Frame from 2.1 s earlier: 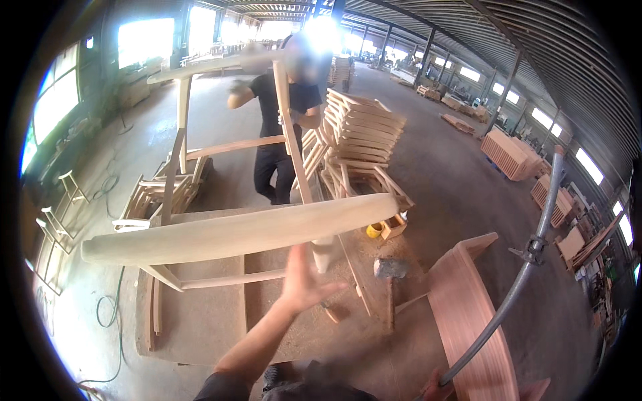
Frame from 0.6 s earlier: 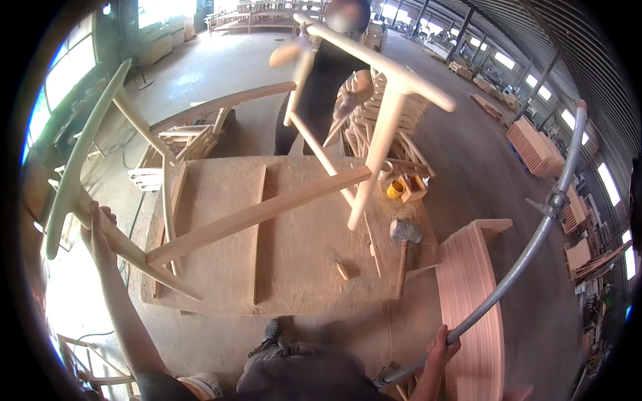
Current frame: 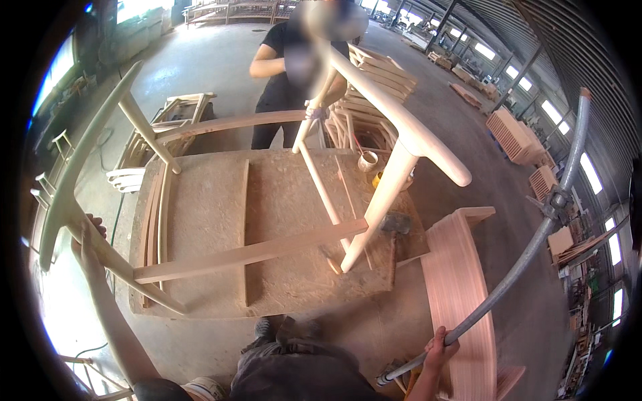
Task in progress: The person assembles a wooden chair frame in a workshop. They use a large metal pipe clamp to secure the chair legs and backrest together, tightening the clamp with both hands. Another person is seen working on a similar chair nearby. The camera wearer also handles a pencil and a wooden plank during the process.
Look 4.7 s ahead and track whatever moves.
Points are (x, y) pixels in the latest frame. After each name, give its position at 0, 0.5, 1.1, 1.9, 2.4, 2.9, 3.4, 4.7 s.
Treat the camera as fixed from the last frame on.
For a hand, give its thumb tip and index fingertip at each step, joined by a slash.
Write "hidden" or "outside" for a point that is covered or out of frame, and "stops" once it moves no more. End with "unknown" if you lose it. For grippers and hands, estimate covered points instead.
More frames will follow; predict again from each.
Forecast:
long metal pipe clamp: (522, 265) (518, 237) (236, 299) (371, 326) (290, 360) (246, 305) (239, 299) (275, 276)
left hand: (85, 222)/(90, 217) (90, 243)/(74, 245) outside/(253, 365) (137, 364)/(145, 348) (114, 351)/(119, 336) (100, 311)/(103, 301) (102, 306)/(110, 294) (100, 281)/(110, 265)
right hand: (442, 327)/(442, 341) (431, 324)/(430, 335) (366, 361)/(379, 360) (541, 352)/(529, 322) (463, 293)/(445, 274) (446, 248)/(431, 225) (430, 238)/(421, 232) (406, 236)/(401, 230)

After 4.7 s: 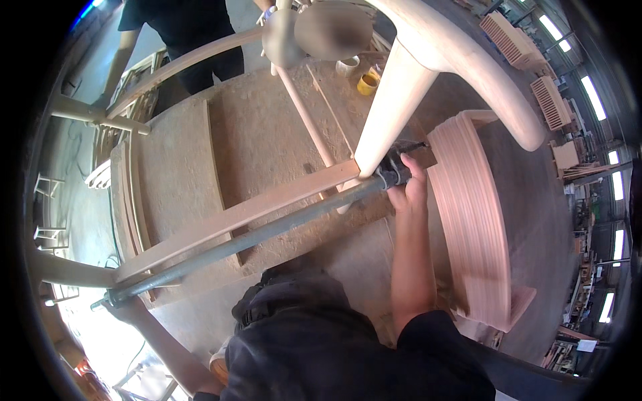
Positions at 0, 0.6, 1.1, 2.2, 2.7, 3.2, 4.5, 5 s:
long metal pipe clamp: (251, 239) (245, 247) (233, 247) (255, 239) (261, 244) (241, 254) (242, 251) (271, 235)
left hand: (104, 306)/(106, 285) (111, 294)/(112, 283) (113, 290)/(113, 275) (106, 292)/(108, 283) (104, 289)/(107, 279) (113, 285)/(117, 277) (115, 296)/(118, 286) (152, 277)/(130, 278)
right hand: (405, 155)/(399, 146) (409, 159)/(402, 149) (412, 149)/(399, 144) (405, 148)/(398, 144) (413, 159)/(408, 150) (427, 161)/(416, 152) (426, 154)/(415, 147) (413, 169)/(415, 156)

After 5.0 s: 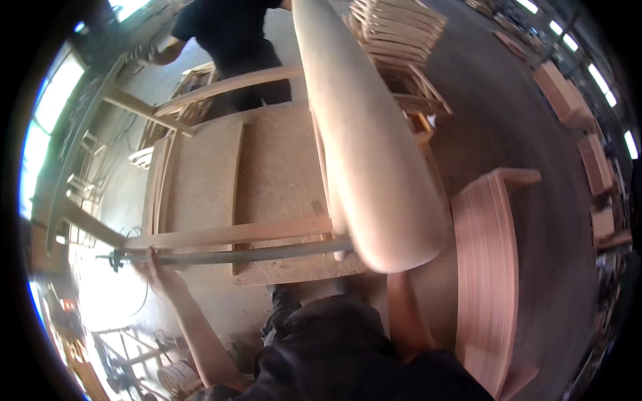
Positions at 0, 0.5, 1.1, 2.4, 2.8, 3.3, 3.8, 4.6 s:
wooden chair frame: (241, 216) (226, 205) (221, 216) (249, 199) (248, 198) (274, 204) (243, 209) (234, 199)
long metal pipe clamp: (246, 255) (228, 259) (239, 259) (252, 249) (248, 250) (252, 244) (236, 241) (227, 247)
left hand: (148, 254)/(133, 249) (296, 239)/(295, 217) (295, 242)/(294, 218) (296, 239)/(295, 218) (298, 235)/(296, 218) (309, 229)/(301, 217) (313, 225)/(303, 215) (307, 235)/(300, 218)
right hand: (410, 224)/(417, 211) (406, 210)/(401, 202) (397, 176)/(396, 165) (405, 222)/(414, 206) (410, 212)/(400, 201) (408, 173)/(412, 188) (408, 178)/(411, 182) (405, 206)/(400, 194)

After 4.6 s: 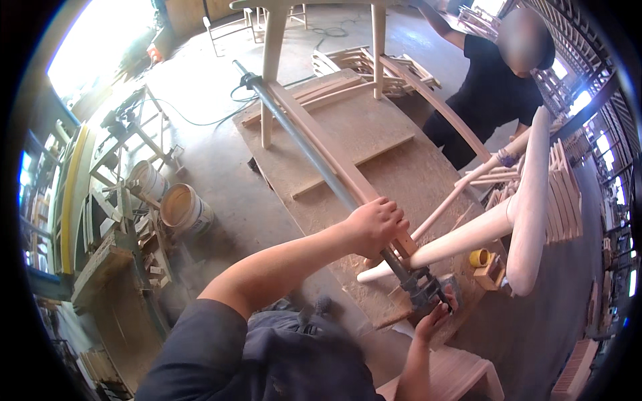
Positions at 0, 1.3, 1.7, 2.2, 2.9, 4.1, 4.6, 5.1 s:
wooden chair frame: (361, 165) (352, 148) (359, 160) (363, 175) (363, 175) (372, 149) (360, 161) (365, 169)
long metal pipe clamp: (331, 180) (321, 167) (333, 181) (348, 199) (341, 195) (356, 176) (327, 170) (334, 186)
left hand: (384, 242)/(396, 229) (389, 241)/(398, 229) (382, 237)/(397, 225) (371, 236)/(393, 222) (377, 237)/(392, 223) (411, 251)/(411, 247) (375, 240)/(390, 223) (381, 253)/(401, 234)
right hand: (442, 304)/(447, 295) (421, 327)/(440, 315) (447, 315)/(467, 305) (438, 302)/(450, 293) (442, 300)/(444, 297) (451, 349)/(466, 343) (453, 334)/(456, 323) (454, 308)/(453, 292)

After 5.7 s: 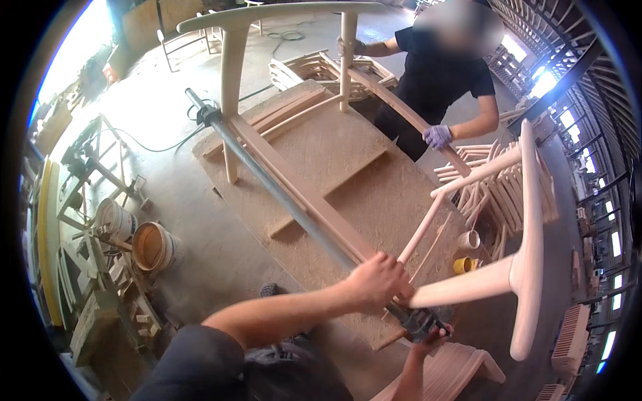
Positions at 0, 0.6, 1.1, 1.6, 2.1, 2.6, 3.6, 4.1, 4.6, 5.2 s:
wooden chair frame: (336, 200) (337, 184) (336, 178) (369, 180) (359, 188) (343, 214) (332, 195) (320, 187) (325, 195) (344, 187)
long metal pipe clamp: (301, 217) (306, 206) (311, 195) (344, 192) (322, 201) (310, 228) (316, 226) (309, 224) (305, 225) (301, 199)
rubber mallet with wooden handle: (413, 329) (413, 329) (413, 329) (413, 329) (413, 329) (413, 329) (413, 329) (423, 307) (415, 346) (359, 352)
left hand: (392, 291)/(399, 276) (390, 285)/(396, 273) (388, 287)/(397, 271) (422, 291)/(422, 278) (422, 298)/(421, 288) (393, 294)/(400, 283) (383, 285)/(394, 272) (378, 284)/(393, 270) (355, 268)/(363, 251) (363, 266)/(373, 249)
right hand: (441, 329)/(441, 328) (448, 325)/(450, 321) (440, 319)/(453, 312) (456, 323)/(464, 319) (453, 327)/(458, 323) (425, 349)/(460, 336) (452, 332)/(444, 325) (406, 317)/(416, 319) (411, 340)/(407, 347) (344, 364)/(345, 368)

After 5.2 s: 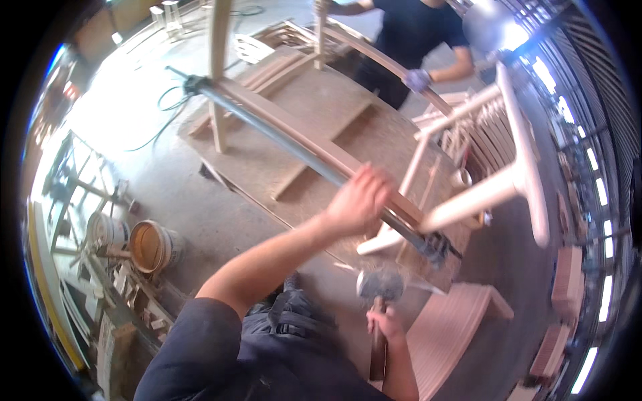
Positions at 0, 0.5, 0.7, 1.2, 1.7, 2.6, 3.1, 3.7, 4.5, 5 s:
wooden chair frame: (336, 145) (336, 145) (336, 145) (337, 146) (320, 144) (379, 168) (380, 166) (381, 168) (378, 167) (373, 164)
long metal pipe clamp: (311, 160) (311, 160) (311, 160) (311, 160) (311, 160) (311, 160) (306, 192) (307, 194) (314, 184) (311, 185)
rubber mallet with wooden handle: (380, 299) (223, 211) (180, 191) (171, 125) (186, 176) (423, 302) hidden hidden (442, 241) (442, 241)
left hand: (380, 205)/(388, 186) (246, 218)/(256, 218) (193, 192)/(195, 197) (179, 128)/(177, 133) (176, 190)/(178, 187) (382, 297)/(408, 279) (379, 214)/(399, 192) (389, 218)/(405, 206) (386, 216)/(405, 201) (383, 217)/(400, 205)
right hand: (370, 313)/(371, 317) (253, 240)/(263, 233) (265, 141)/(279, 127) (298, 132)/(328, 154) (299, 129)/(324, 134) (387, 316)/(386, 317) (432, 272)/(435, 274) (445, 266)/(446, 256) (444, 259)/(450, 249) (470, 228)/(461, 236)

